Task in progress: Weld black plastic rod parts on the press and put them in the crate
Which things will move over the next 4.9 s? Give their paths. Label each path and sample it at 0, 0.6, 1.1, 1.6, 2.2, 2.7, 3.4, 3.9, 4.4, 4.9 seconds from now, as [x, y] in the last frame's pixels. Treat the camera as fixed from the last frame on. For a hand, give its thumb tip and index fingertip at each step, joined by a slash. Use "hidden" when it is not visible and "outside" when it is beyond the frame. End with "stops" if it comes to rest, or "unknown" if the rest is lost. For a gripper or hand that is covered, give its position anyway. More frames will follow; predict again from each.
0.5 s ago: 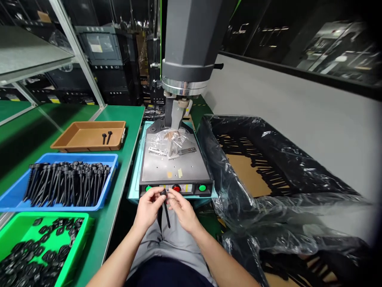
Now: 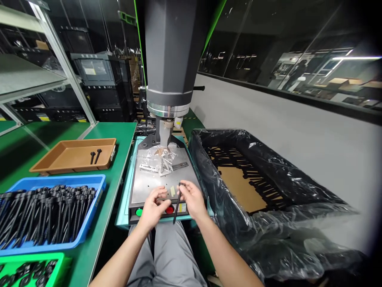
black plastic rod with cap: [177, 204] [173, 177] [168, 170] [167, 156] stops
left hand: [170, 200]/[168, 191] [162, 171]/[160, 169] [157, 169]/[157, 167] [162, 163]/[160, 159] [162, 165]/[160, 161] [165, 168]/[164, 164] [167, 172]/[166, 168] [168, 175]/[168, 170] [169, 189]/[169, 188] [135, 212]/[127, 204]
right hand: [180, 186]/[179, 182] [172, 166]/[173, 162] [167, 162]/[167, 157] [166, 153]/[165, 148] [164, 150]/[163, 148] [187, 143]/[176, 148] [180, 150]/[181, 155] [179, 152]/[179, 156] [185, 151]/[181, 156] [201, 193]/[203, 187]

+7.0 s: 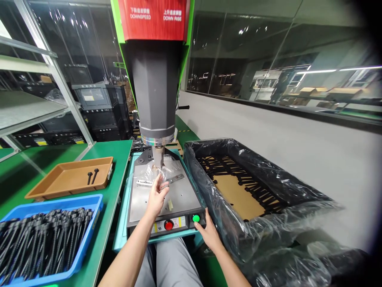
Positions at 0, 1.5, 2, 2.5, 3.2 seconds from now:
black plastic rod with cap: hidden hidden hidden [182, 228] [151, 249]
right hand: [197, 221]/[206, 208] [155, 166]/[156, 163] unknown

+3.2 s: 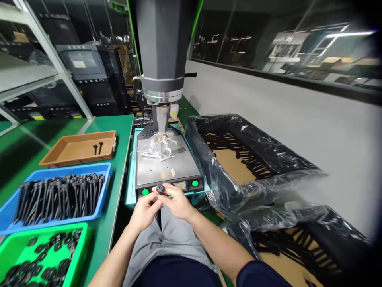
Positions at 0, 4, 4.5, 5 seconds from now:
black plastic rod with cap: [160, 199] [178, 221] [169, 231] [173, 217]
right hand: [159, 196]/[153, 194] [182, 245]/[178, 236] [172, 249]/[167, 244] [176, 227]/[169, 228]

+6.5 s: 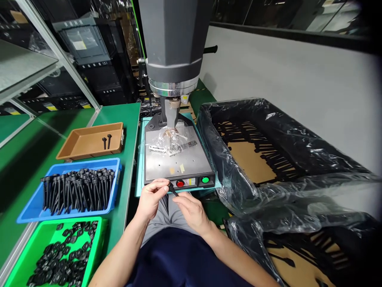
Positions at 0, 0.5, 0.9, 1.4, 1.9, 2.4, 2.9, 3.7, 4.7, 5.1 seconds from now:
black plastic rod with cap: [177, 195] [177, 196] [177, 196] [192, 210] [200, 179] [175, 163] [172, 144] [171, 141] stops
left hand: [168, 188]/[167, 185] [170, 188]/[169, 187] [172, 193]/[170, 186] [186, 194]/[187, 188] [179, 157]/[177, 155] [167, 148]/[162, 146] [162, 140]/[158, 139] [159, 138]/[155, 137] [161, 144]/[156, 132] [161, 142]/[151, 129]
right hand: [179, 202]/[171, 201] [181, 204]/[171, 202] [180, 203]/[171, 202] [186, 189]/[181, 184] [201, 164]/[198, 160] [172, 152]/[172, 150] [172, 136]/[170, 132] [171, 131]/[169, 132] [182, 128]/[188, 123] [181, 127]/[186, 124]

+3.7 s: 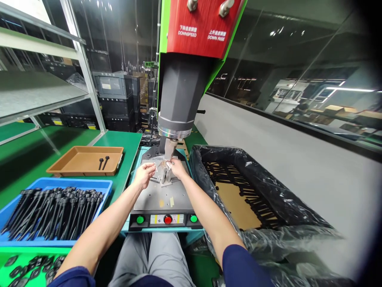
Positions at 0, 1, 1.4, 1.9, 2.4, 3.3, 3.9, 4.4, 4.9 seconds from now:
left hand: [157, 167]/[153, 165] [157, 172]/[154, 161] [157, 170]/[150, 158] [158, 170]/[150, 158] [156, 173]/[150, 160] [158, 177]/[148, 168] [160, 187]/[157, 177] [167, 175]/[171, 172] [168, 182]/[171, 177]
right hand: [167, 162]/[165, 162] [177, 161]/[182, 158] [176, 160]/[181, 159] [176, 161]/[179, 159] [175, 162]/[179, 160] [180, 161]/[181, 164] [195, 192]/[199, 189] [194, 197]/[197, 195] [193, 198]/[196, 195]

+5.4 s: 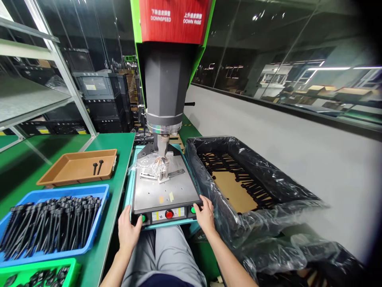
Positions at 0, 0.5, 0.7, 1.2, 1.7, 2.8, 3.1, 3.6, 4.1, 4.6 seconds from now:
black plastic rod with cap: [162, 169] [162, 169] [162, 169] [162, 169] [162, 169] [162, 169] [162, 169] [163, 167] [175, 186] [162, 200]
left hand: [141, 216]/[134, 205] [139, 216]/[135, 206] [139, 216]/[135, 205] [138, 217]/[135, 206] [139, 217]/[135, 206] [159, 175]/[156, 167] [160, 173]/[158, 166] [159, 171]/[157, 164] [160, 183]/[160, 178] [163, 210]/[166, 208]
right hand: [197, 204]/[200, 196] [197, 209]/[201, 198] [197, 209]/[201, 198] [196, 209]/[202, 199] [195, 209]/[203, 199] [183, 192]/[182, 189] [167, 170]/[166, 165] [164, 160]/[163, 157] [178, 178]/[180, 173] [159, 199]/[162, 187]

